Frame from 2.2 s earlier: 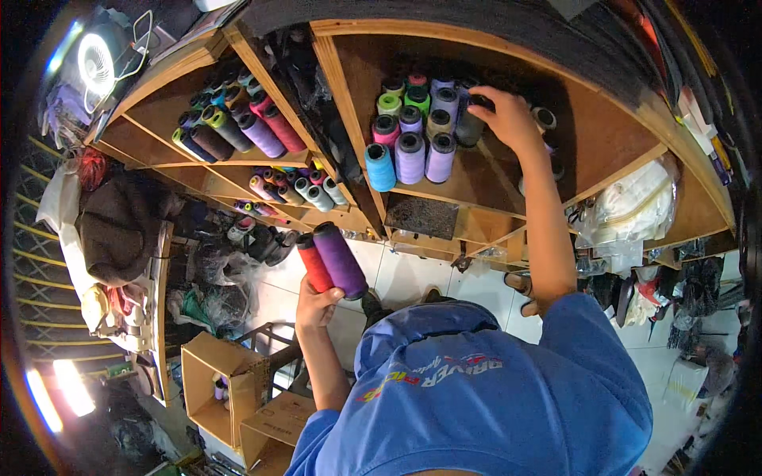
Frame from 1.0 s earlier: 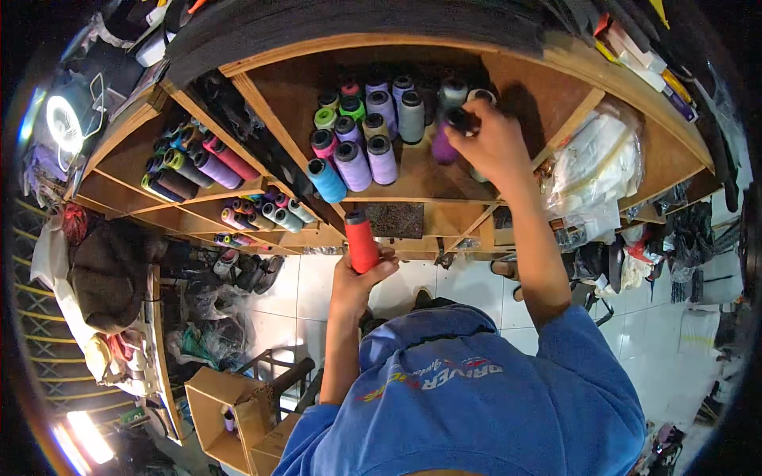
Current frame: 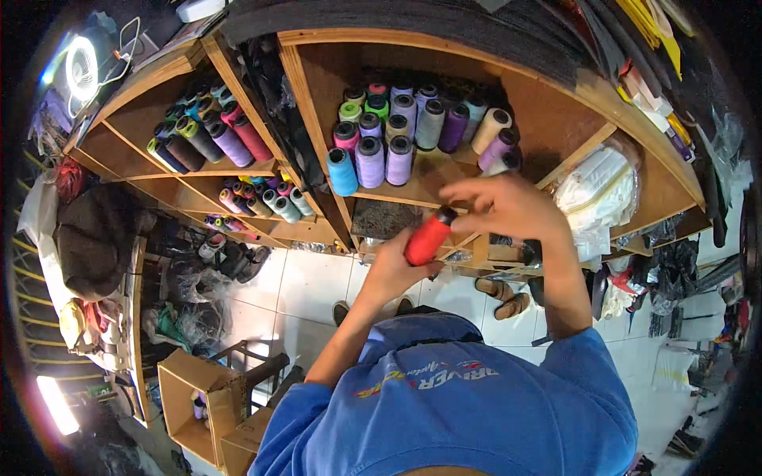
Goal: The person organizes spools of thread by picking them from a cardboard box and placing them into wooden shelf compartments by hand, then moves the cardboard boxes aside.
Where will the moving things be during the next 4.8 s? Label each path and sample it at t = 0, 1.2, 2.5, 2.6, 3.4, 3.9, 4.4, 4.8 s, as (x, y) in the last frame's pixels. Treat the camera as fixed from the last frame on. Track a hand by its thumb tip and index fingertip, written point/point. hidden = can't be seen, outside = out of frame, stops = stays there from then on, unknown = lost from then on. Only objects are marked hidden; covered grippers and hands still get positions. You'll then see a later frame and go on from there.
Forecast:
red thread spool: (429, 237) (475, 135) stops
large lavender thread spool: hidden hidden (192, 401) (192, 401) (206, 389) (190, 392) (149, 400) (149, 384)
lavender thread spool: hidden hidden (188, 419) (188, 419) (211, 402) (215, 401) (192, 427) (176, 411)
warm gray thread spool: hidden hidden (199, 422) (199, 422) hidden hidden (197, 413) (183, 399)
left hand: (438, 263)/(421, 239) (435, 262)/(421, 230) (211, 424)/(209, 422) (211, 425)/(210, 424) (214, 394)/(228, 411) (218, 391)/(230, 410) (193, 415)/(196, 413) (180, 400)/(181, 393)
right hand: (461, 206)/(456, 187) (494, 112)/(495, 95) (196, 394)/(196, 391) (198, 396)/(197, 394) (216, 383)/(210, 380) (198, 386)/(197, 377) (153, 392)/(165, 399) (159, 376)/(160, 376)

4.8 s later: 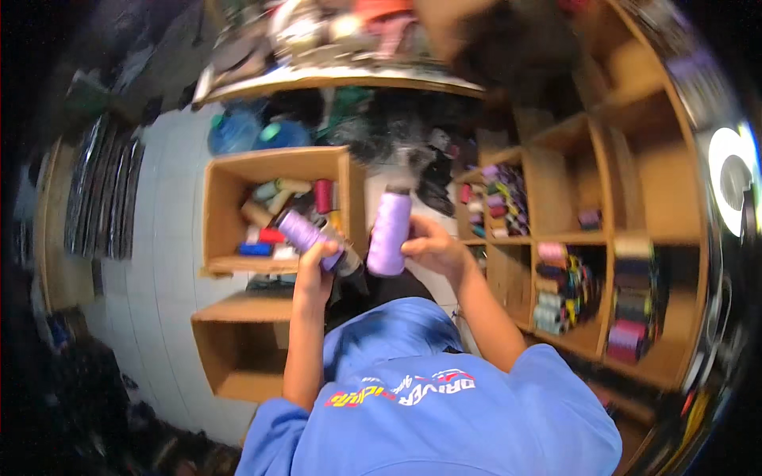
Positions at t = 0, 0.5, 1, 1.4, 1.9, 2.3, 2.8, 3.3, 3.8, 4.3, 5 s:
large lavender thread spool: (389, 232) (555, 411) (585, 434) (592, 416) stops
lavender thread spool: (307, 237) (516, 324) (529, 381) (533, 374) (535, 380) (539, 413) (549, 417) (538, 408) (538, 422) (580, 450) (581, 435)
warm gray thread spool: (342, 253) (512, 350) (522, 400) (524, 396) (528, 401) (536, 432) (572, 440) (588, 423) (592, 433) stops
left hand: (332, 242)/(335, 229) (512, 338)/(518, 324) (524, 388)/(527, 378) (529, 383)/(533, 369) (528, 389)/(531, 379) (528, 424)/(536, 410) (536, 428)/(548, 412) (530, 417)/(536, 404) (522, 432)/(531, 419) (521, 435)/(554, 406) (517, 425)/(543, 396)
right hand: (407, 247)/(381, 218) (532, 409)/(548, 389) (575, 425)/(581, 426) (580, 408)/(588, 410) (581, 408)/(591, 409) (540, 423)/(543, 414) (563, 432)/(564, 431) (583, 415)/(588, 420) (552, 436)/(562, 427) (581, 451)/(590, 447) (587, 435)/(597, 430)

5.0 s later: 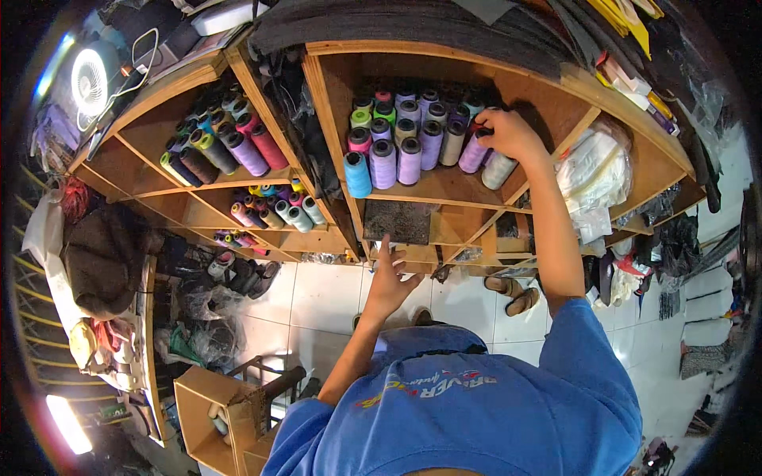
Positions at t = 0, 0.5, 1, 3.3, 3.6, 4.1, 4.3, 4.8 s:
pale mint thread spool: hidden hidden hidden (220, 456) (174, 426) (183, 308) (245, 280) (314, 272)
lilac thread spool: hidden hidden (213, 433) hidden (170, 395) (225, 299) (308, 265) (436, 172)
left hand: (422, 274)/(385, 233) (380, 291)/(366, 270) (242, 384)/(234, 379) (224, 461)/(229, 470) (177, 441)/(177, 436) (171, 330)/(171, 303) (223, 302)/(225, 268) (291, 292)/(290, 259)
right hand: (482, 138)/(479, 116) (400, 232)/(390, 232) (243, 361)/(246, 360) (247, 418)/(251, 416) (171, 387)/(168, 380) (237, 291)/(241, 274) (320, 258)/(331, 234) (444, 161)/(448, 143)

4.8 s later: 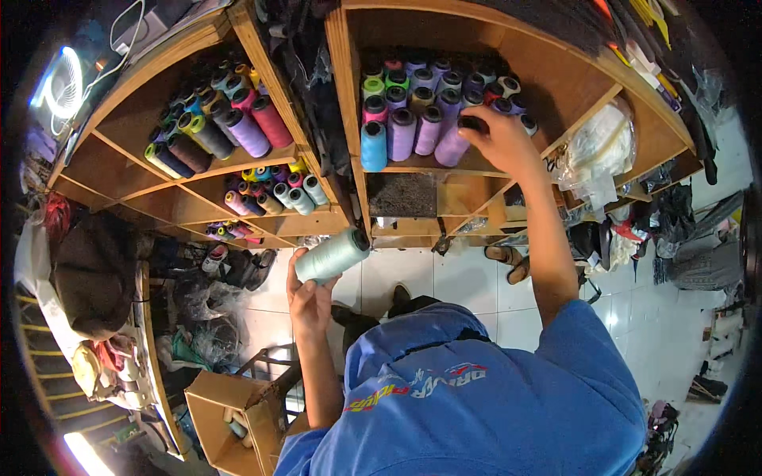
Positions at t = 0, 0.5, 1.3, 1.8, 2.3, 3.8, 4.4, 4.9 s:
pale mint thread spool: (332, 256) (328, 266) (452, 220) (476, 137) (480, 131) hidden hidden hidden
cream thread spool: hidden hidden hidden hidden hidden (236, 404) (207, 416) (201, 378)
red thread spool: (263, 431) (263, 431) (263, 431) (263, 431) (263, 431) (263, 431) (263, 431) (280, 422)
left hand: (310, 281)/(303, 245) (313, 292)/(301, 261) (425, 242)/(419, 201) (423, 250)/(409, 206) (398, 253)/(385, 218) (236, 404)/(235, 416) (213, 415)/(216, 416) (280, 427)/(284, 433)
right hand: (463, 130)/(466, 113) (452, 118)/(457, 101) (482, 230)/(471, 193) (484, 139)/(475, 109) (493, 129)/(483, 98) (239, 351)/(238, 345) (215, 411)/(206, 401) (212, 380)/(215, 370)

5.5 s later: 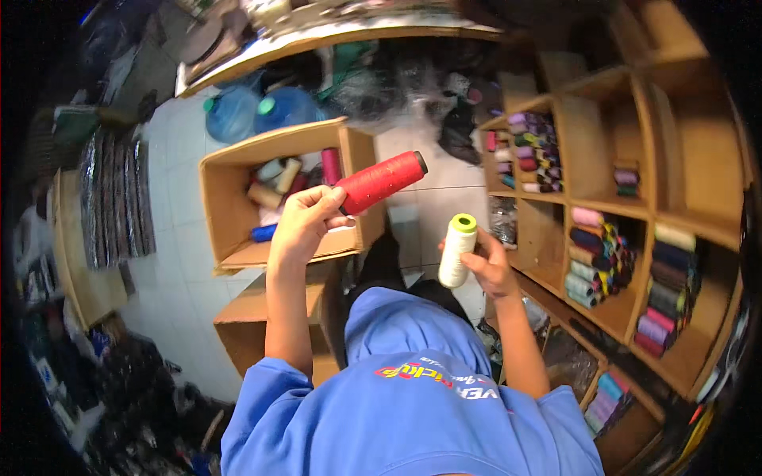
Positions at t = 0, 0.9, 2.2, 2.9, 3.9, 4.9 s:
cream thread spool: (457, 251) (583, 428) stops
red thread spool: (381, 182) (578, 384) (577, 410) (584, 406) (596, 422) (597, 415)
left hand: (339, 189)/(348, 199) (576, 367)/(568, 365) (569, 392)/(557, 395) (572, 389)/(564, 392) (575, 396)/(566, 398) (581, 388)/(573, 392)
right hand: (466, 258)/(455, 230) (581, 422)/(584, 425) (577, 399)/(582, 397) (574, 393)/(575, 382) (590, 406)/(597, 405) (569, 405)/(572, 402)

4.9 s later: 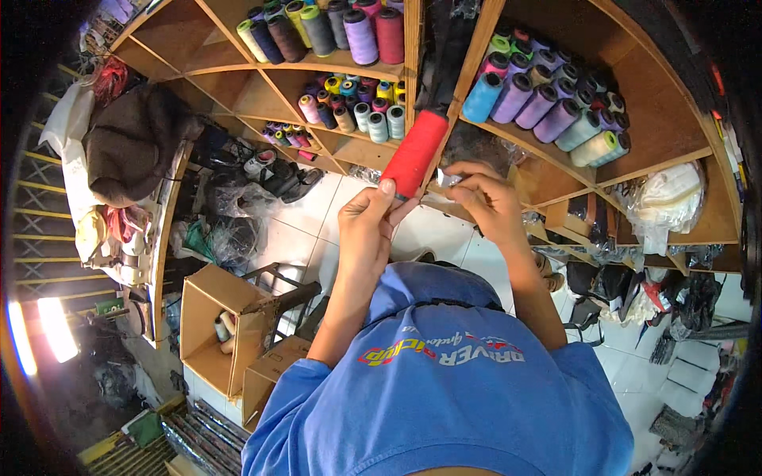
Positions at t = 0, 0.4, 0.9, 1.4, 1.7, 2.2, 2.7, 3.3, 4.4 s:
red thread spool: (414, 155) (413, 148) (490, 196) (609, 196) (609, 170) (605, 169) (609, 172) (609, 172) hidden
left hand: (384, 178)/(399, 191) (375, 173)/(395, 174) (418, 196)/(463, 210) (539, 189)/(544, 199) (575, 196)/(579, 177) (571, 201)/(579, 170) (567, 204)/(571, 172) (315, 239)/(318, 231) (246, 290)/(248, 298)
right hand: (449, 194)/(453, 186) (446, 162)/(448, 154) (479, 211)/(462, 175) (598, 196)/(612, 187) (599, 164)/(619, 166) (585, 178)/(597, 184) (578, 180)/(593, 184) (424, 236)/(422, 236) (322, 217)/(327, 213)

